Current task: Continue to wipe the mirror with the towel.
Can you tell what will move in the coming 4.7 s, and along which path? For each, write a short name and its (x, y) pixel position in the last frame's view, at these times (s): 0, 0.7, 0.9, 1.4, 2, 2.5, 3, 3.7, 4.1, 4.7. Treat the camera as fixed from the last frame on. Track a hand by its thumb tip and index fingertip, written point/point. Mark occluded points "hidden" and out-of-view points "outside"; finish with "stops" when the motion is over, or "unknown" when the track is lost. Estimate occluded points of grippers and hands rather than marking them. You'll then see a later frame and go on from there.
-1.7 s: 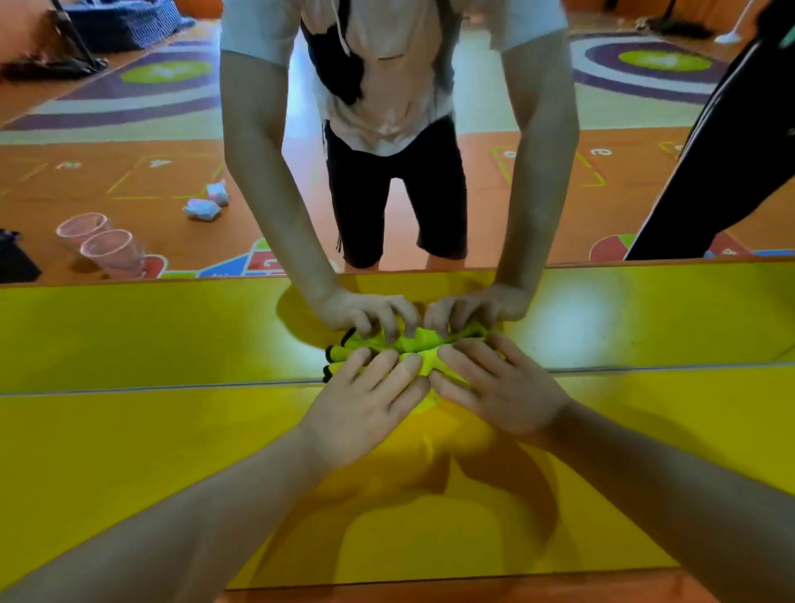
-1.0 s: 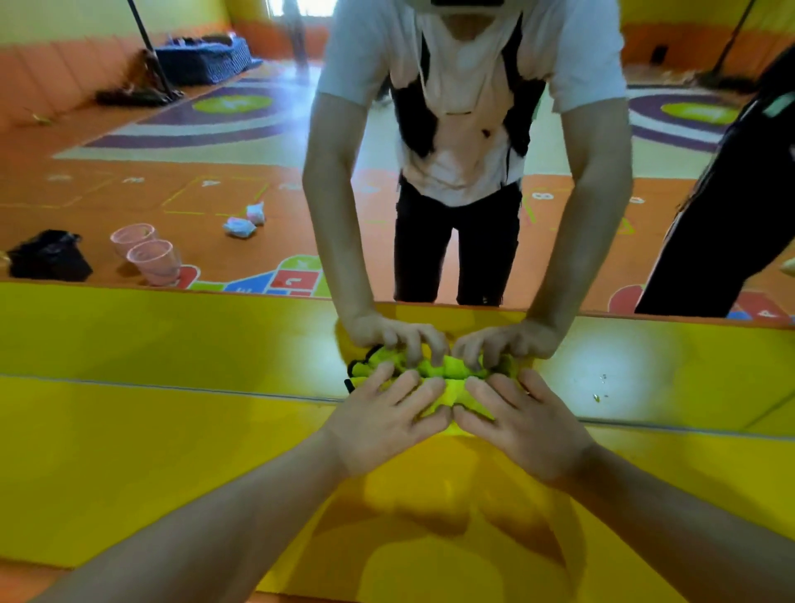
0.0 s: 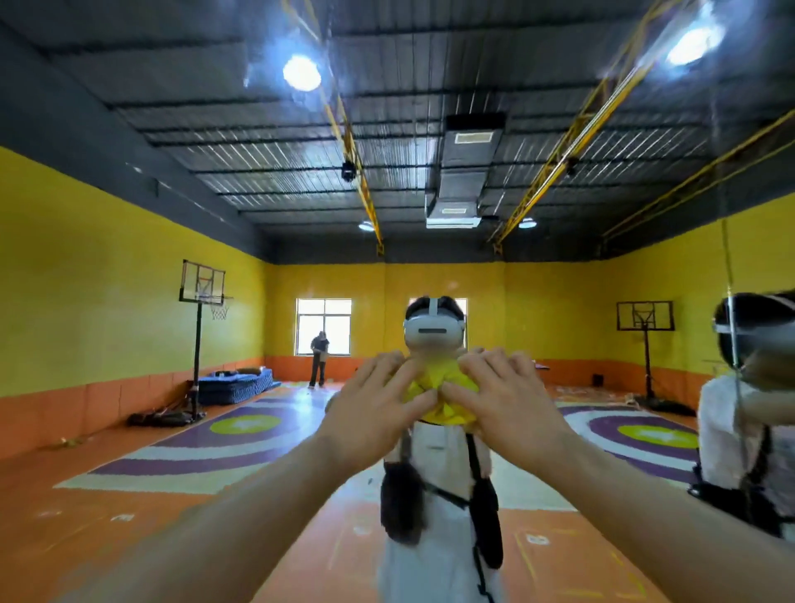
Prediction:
yellow towel with black trim: (441, 393) (444, 153) (436, 155) (435, 173) (535, 181) (541, 343) (549, 583) outside outside outside
left hand: (401, 412)/(430, 390) (407, 167)/(427, 144) (413, 177)/(423, 154) (427, 183)/(416, 166) (533, 190)/(521, 174) (535, 361)/(522, 340) outside/(542, 585) outside outside outside
right hand: (470, 422)/(449, 393) (470, 171)/(454, 140) (451, 167)/(453, 159) (452, 176)/(455, 168) (554, 185)/(556, 182) (561, 349)/(568, 352) (568, 599)/(573, 595) outside outside outside

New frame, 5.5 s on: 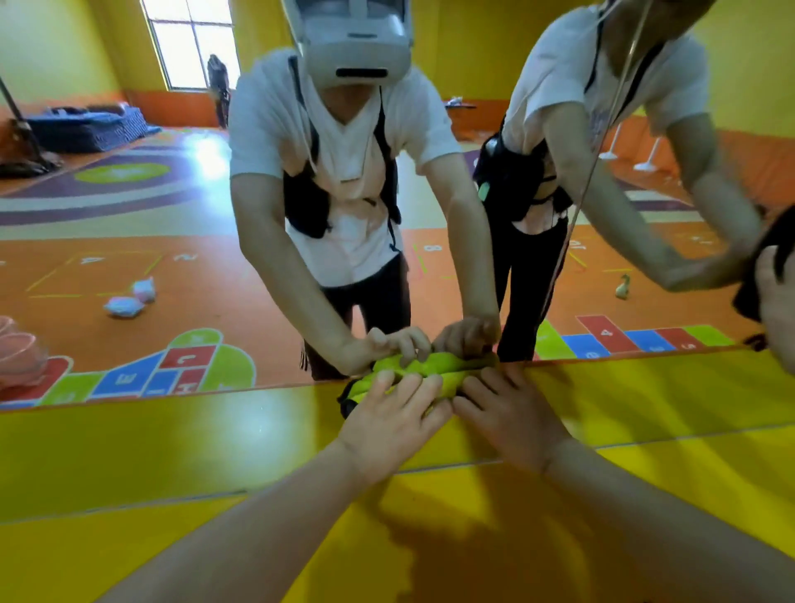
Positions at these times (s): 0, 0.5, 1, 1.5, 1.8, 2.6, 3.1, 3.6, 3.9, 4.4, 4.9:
yellow towel with black trim: (445, 385) outside hidden hidden hidden (529, 200) (476, 421) (462, 461) (379, 481) (149, 510) outside
left hand: (425, 404)/(438, 394) outside unknown
right hand: (464, 396)/(466, 404) outside unknown

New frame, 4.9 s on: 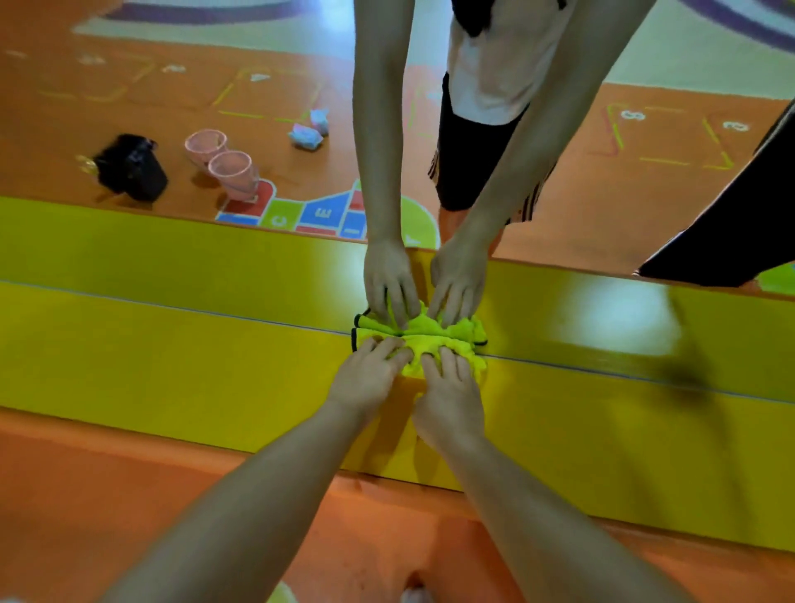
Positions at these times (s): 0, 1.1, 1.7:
yellow towel with black trim: (420, 352) (209, 319) (178, 313)
left hand: (390, 372)/(410, 349) (169, 349)/(198, 328) (137, 329)/(167, 316)
right hand: (420, 393)/(424, 348) (197, 351)/(215, 314) (151, 379)/(177, 341)

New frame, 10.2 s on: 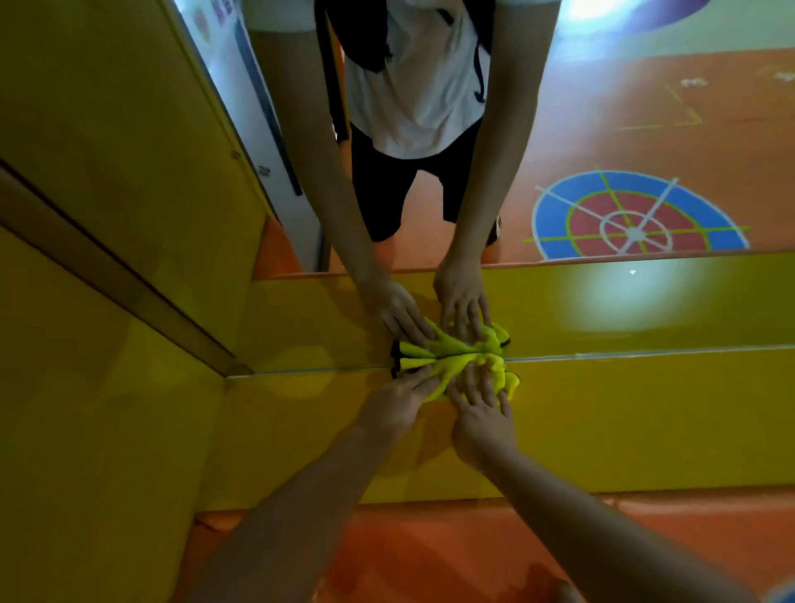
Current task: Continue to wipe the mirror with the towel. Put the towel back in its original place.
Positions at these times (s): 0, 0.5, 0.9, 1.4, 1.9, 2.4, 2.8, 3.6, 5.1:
yellow towel with black trim: (452, 373) (311, 378) (266, 383) (271, 445) (139, 320) hidden hidden hidden (240, 373)
right hand: (461, 420)/(455, 372) (313, 430)/(306, 377) (292, 423)/(264, 386) (326, 459)/(299, 435) (188, 320)/(146, 301) unknown

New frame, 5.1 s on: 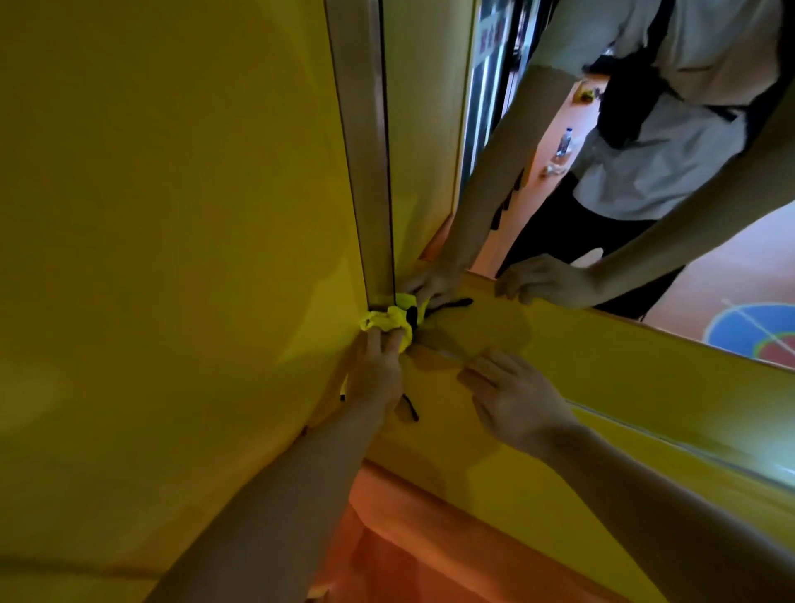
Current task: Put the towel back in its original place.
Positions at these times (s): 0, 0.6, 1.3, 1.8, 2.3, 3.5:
yellow towel with black trim: (389, 329) (513, 471) (572, 557) outside outside (689, 515)
left hand: (388, 365)/(398, 334) (501, 442)/(487, 414) (558, 520)/(558, 480) (517, 459)/(511, 441) outside (647, 448)/(623, 421)
right hand: (477, 388)/(467, 378) (541, 452)/(546, 404) (615, 549)/(630, 501) outside outside outside/(763, 450)

